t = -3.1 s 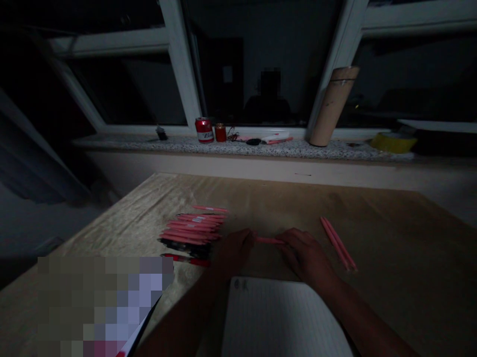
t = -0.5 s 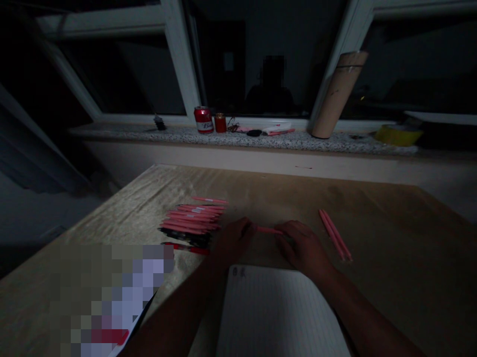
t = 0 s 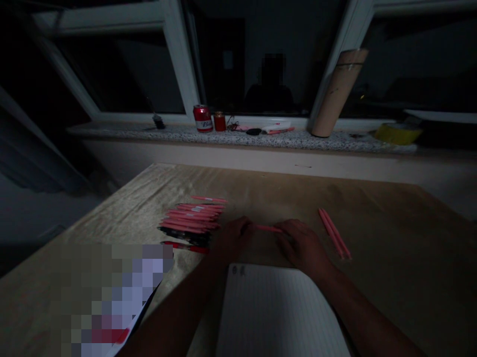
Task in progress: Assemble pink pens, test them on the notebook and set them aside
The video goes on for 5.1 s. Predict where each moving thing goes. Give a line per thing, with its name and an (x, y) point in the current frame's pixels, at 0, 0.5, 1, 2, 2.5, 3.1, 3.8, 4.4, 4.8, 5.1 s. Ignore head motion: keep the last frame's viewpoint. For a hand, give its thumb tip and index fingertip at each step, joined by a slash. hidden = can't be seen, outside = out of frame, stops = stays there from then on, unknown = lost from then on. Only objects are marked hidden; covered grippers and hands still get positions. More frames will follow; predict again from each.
pink pen barrel: (279, 230) (280, 230) (278, 228) (287, 227) (287, 227) (287, 226) (286, 228) (290, 225) (289, 226) (285, 229)
pink pen tip section: (262, 227) (261, 226) (253, 221) (249, 217) (245, 220) (251, 215) hidden hidden hidden hidden
thin white pen refill: hidden hidden (268, 225) (275, 222) (277, 222) (277, 222) (276, 224) (279, 221) (279, 221) (275, 224)
left hand: (254, 226)/(252, 235) (252, 223)/(250, 232) (244, 217)/(244, 226) (240, 214)/(240, 225) (251, 221)/(248, 220) (255, 216)/(251, 210) (261, 222)/(264, 223) (257, 218)/(257, 220) stops
right hand: (280, 236)/(274, 232) (281, 235)/(276, 231) (282, 235)/(272, 227) (284, 231)/(281, 227) (285, 230)/(281, 226) (284, 230)/(281, 227) (285, 231)/(279, 227) (289, 229)/(284, 225) (288, 229)/(284, 226) (283, 230)/(279, 228)

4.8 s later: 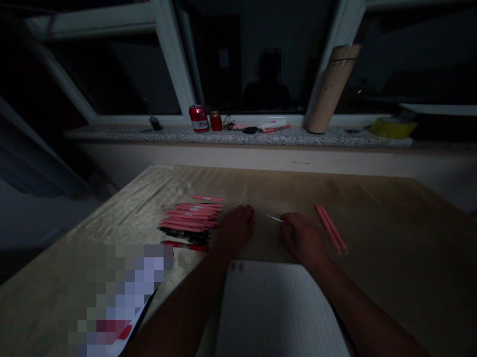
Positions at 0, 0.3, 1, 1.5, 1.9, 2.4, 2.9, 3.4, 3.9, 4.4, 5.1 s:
pink pen barrel: (286, 222) (281, 225) hidden hidden (286, 220) (277, 223) (261, 224) (267, 223) (272, 222) (278, 221) (267, 230)
thin white pen refill: (276, 218) (270, 221) (267, 216) (273, 214) (268, 217) (262, 218) stops
left hand: (253, 216)/(253, 215) (253, 216)/(252, 216) (261, 222)/(261, 221) (256, 219)/(257, 219) (256, 221)/(257, 218) (252, 219)/(254, 214) (252, 220)/(253, 215) (262, 226)/(259, 226) (259, 225)/(257, 224) (256, 224)/(256, 221) (250, 215)/(250, 216)
right hand: (285, 226)/(281, 223) (281, 227)/(277, 224) (277, 224)/(271, 221) (292, 221)/(289, 218) (285, 222)/(281, 219) (280, 228)/(274, 227) (272, 230)/(261, 224) (280, 231)/(264, 224) (284, 230)/(272, 224) (291, 229)/(279, 220) (280, 228)/(272, 219)

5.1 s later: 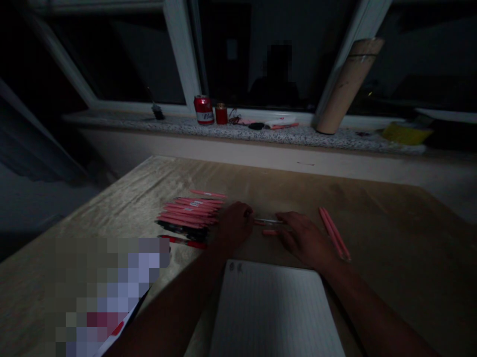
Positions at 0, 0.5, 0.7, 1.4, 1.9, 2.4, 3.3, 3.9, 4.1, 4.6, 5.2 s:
left hand: (252, 214)/(251, 215) (245, 209)/(246, 207) (247, 209)/(247, 208) (249, 210)/(247, 210) (250, 211)/(248, 210) (252, 216)/(253, 211) (258, 224)/(255, 223) (260, 224)/(258, 225) (263, 226)/(260, 224) (262, 225)/(262, 223) (260, 227)/(257, 225)
right hand: (282, 230)/(274, 220) (313, 208)/(310, 206) (315, 208)/(314, 206) (316, 208)/(313, 207) (315, 208)/(312, 207) (285, 224)/(280, 223) (272, 234)/(268, 234) (273, 233)/(268, 233) (273, 234)/(267, 234) (271, 236)/(264, 232) (270, 236)/(263, 231)

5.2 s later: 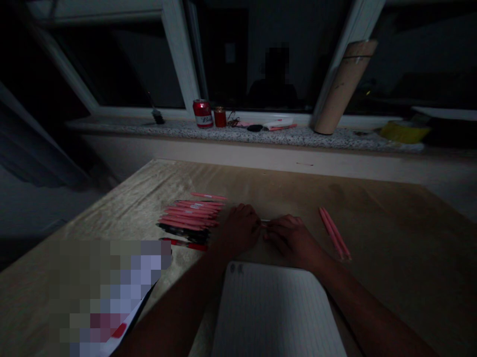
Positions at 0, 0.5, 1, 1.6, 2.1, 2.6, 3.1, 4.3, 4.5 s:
pink pen barrel: hidden hidden (276, 224) (274, 225) (277, 225) (282, 221) (281, 221) (289, 216) (289, 216)
thin white pen refill: (266, 221) (266, 221) (266, 221) (266, 221) (266, 221) (270, 221) (270, 226) (272, 206) (272, 206)
left hand: (260, 228)/(257, 226) (263, 226)/(261, 226) (262, 223)/(262, 223) (265, 225)/(267, 224) (252, 214)/(253, 214) (257, 221)/(260, 217) (262, 226)/(260, 224) (259, 200)/(258, 202) (259, 201)/(258, 203)
right hand: (270, 237)/(263, 232) (270, 239)/(267, 234) (278, 228)/(278, 226) (275, 230)/(272, 228) (280, 232)/(272, 225) (286, 223)/(285, 210) (286, 225)/(284, 213) (289, 221)/(283, 214) (288, 221)/(283, 214)

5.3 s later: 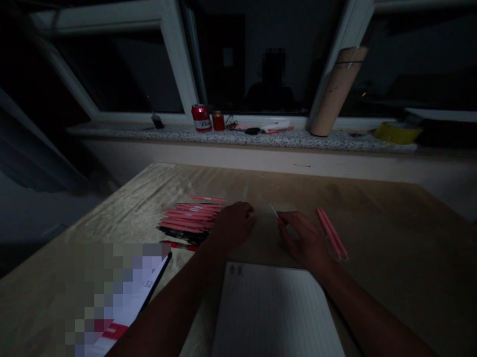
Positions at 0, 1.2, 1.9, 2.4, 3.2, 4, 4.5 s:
pink pen tip section: (250, 225) (250, 225) (250, 225) (250, 225) (261, 207) (278, 179) (285, 196)
thin white pen refill: (274, 211) (282, 206) (282, 203) (285, 203) (286, 201) (280, 202) hidden
left hand: (256, 217)/(253, 215) (262, 206)/(259, 209) (281, 192)/(281, 195) (282, 203)/(280, 204) (259, 210)/(251, 215) (282, 179)/(278, 179) (290, 198)/(287, 197)
right hand: (284, 228)/(275, 219) (285, 224)/(280, 215) (285, 225)/(281, 215) (286, 224)/(282, 214) (286, 222)/(285, 210) (286, 225)/(284, 219) (286, 225)/(286, 217)

